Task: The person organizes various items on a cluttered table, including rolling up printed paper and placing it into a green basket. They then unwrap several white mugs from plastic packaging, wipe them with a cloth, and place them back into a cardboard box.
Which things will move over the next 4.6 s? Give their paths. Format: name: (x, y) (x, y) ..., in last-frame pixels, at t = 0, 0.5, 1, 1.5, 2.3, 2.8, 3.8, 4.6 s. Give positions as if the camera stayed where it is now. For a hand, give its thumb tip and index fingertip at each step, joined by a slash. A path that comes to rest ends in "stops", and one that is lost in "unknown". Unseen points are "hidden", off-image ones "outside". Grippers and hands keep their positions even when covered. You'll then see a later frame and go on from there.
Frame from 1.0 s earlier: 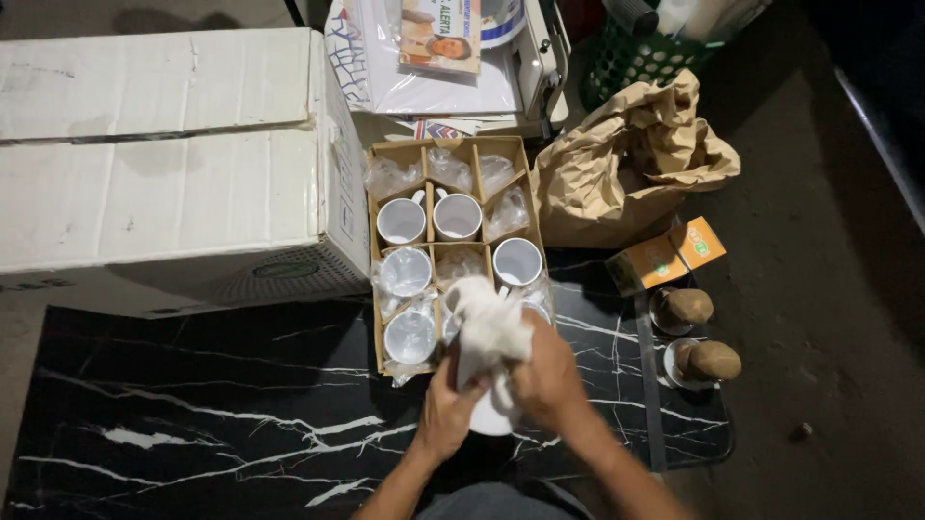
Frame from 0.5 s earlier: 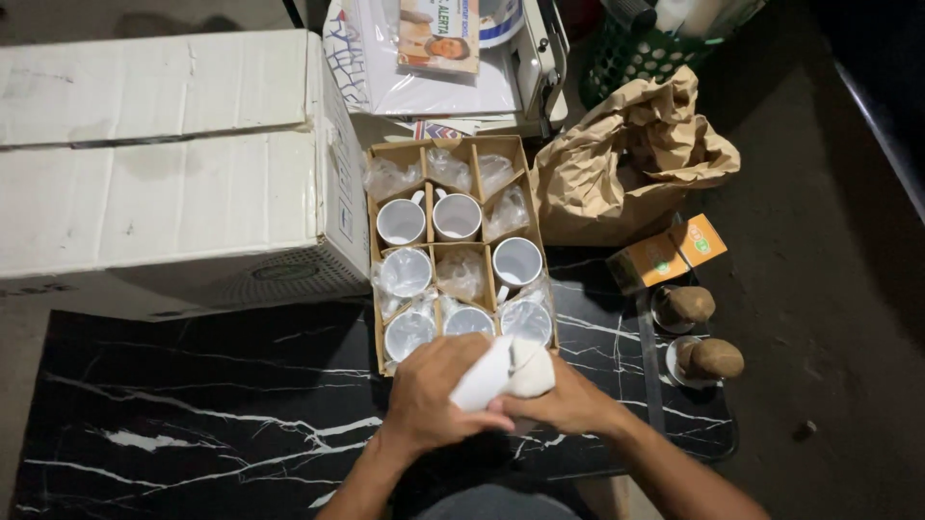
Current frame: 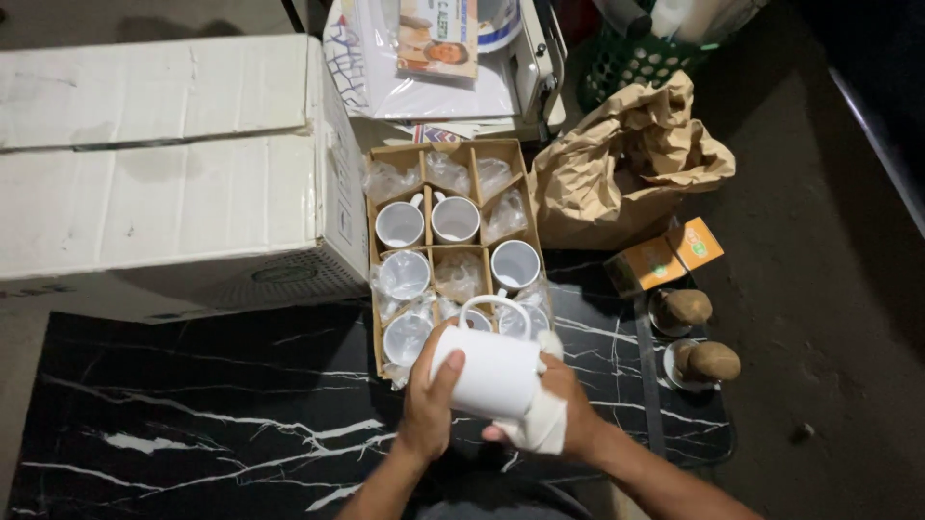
white ceramic mug: (487, 371) (487, 390) (467, 433) (480, 404) (473, 338) (465, 399) (441, 370) (464, 276)
white wiping cloth: (539, 412) (549, 382) (527, 440) (531, 399) (456, 408) (498, 388) (589, 346) (522, 391)
left hand: (456, 354)/(464, 327) (472, 466)/(456, 373) (458, 459)/(483, 378) (497, 449)/(479, 362) (450, 377)/(470, 355) (470, 370)/(464, 337) (399, 354)/(435, 353) (415, 347)/(409, 328)
right hand: (494, 432)/(490, 403) (529, 408)/(518, 348) (543, 485)/(504, 424) (488, 455)/(489, 418) (452, 469)/(437, 428) (482, 420)/(490, 385) (586, 322)/(579, 321) (468, 296)/(468, 234)

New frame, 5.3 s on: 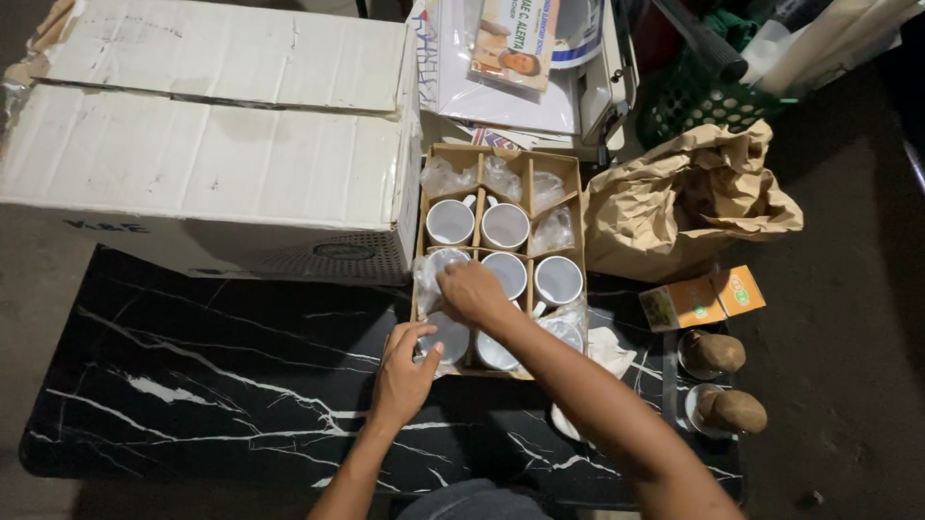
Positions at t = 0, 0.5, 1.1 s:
plastic-wrapped white mug: (442, 272) (443, 267) (464, 340)
left hand: (439, 347)/(432, 330) (422, 342)/(419, 328) (415, 307)/(468, 302)
right hand: (445, 295)/(443, 288) (447, 298)/(444, 288) (485, 370)/(505, 357)

